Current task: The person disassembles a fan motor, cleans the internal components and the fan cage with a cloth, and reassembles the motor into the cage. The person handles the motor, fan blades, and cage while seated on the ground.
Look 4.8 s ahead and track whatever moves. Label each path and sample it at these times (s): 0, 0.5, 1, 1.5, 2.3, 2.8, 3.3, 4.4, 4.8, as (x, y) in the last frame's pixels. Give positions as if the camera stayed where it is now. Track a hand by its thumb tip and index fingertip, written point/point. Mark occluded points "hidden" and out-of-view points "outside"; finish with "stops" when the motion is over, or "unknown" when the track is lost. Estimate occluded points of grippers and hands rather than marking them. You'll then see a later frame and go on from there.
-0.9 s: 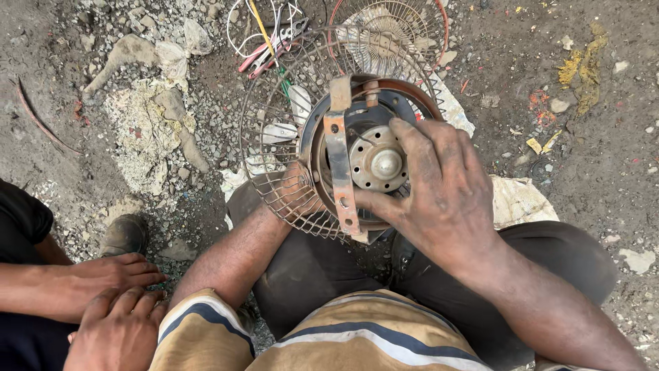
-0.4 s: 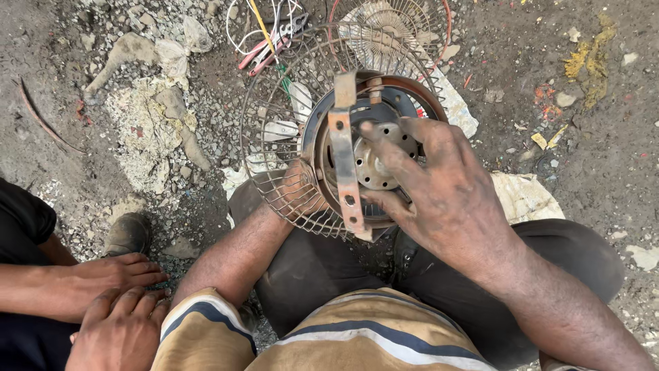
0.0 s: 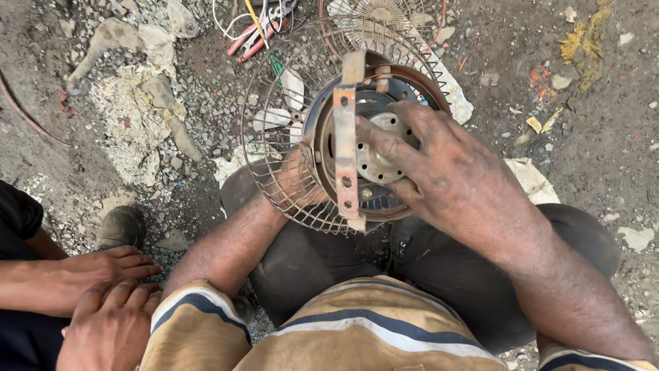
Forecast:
fan motor with wire cage: (355, 139) (401, 211) (377, 239) (380, 238) (413, 213) (451, 218) (432, 241) stops
left hand: (320, 134)/(351, 129) (381, 191)/(407, 207) (361, 219)/(389, 223) (366, 228)/(387, 230) (391, 212)/(413, 200) (456, 249)/(399, 165) (407, 280)/(401, 218) (407, 267)/(407, 205) (410, 273)/(413, 207)
right hand: (389, 188)/(369, 121) (465, 260)/(453, 185) (428, 280)/(393, 202) (429, 284)/(383, 217) (468, 258)/(479, 189) (480, 228)/(465, 196) (492, 281)/(458, 246) (479, 288)/(466, 249) (469, 304)/(479, 240)

